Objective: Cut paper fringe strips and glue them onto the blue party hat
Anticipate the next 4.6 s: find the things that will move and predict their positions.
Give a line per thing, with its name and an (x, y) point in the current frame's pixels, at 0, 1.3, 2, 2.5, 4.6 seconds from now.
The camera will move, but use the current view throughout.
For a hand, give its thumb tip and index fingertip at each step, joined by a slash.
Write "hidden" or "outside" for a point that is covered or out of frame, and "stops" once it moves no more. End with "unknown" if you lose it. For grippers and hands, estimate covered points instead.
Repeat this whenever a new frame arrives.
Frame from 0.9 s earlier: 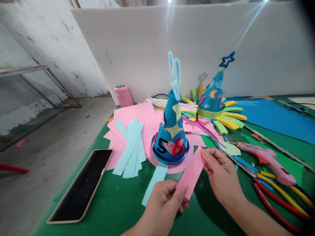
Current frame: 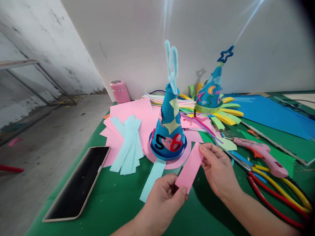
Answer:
pink paper strip: (190, 170) (176, 201) (185, 201) (184, 203) (188, 193)
left hand: (190, 188)/(187, 197) (180, 173)/(178, 185) (185, 186)/(183, 199) (183, 188)/(180, 201) (184, 186)/(185, 202)
right hand: (201, 147)/(202, 152) (179, 167)/(184, 177) (265, 152)/(268, 146) (266, 156)/(268, 158) unknown

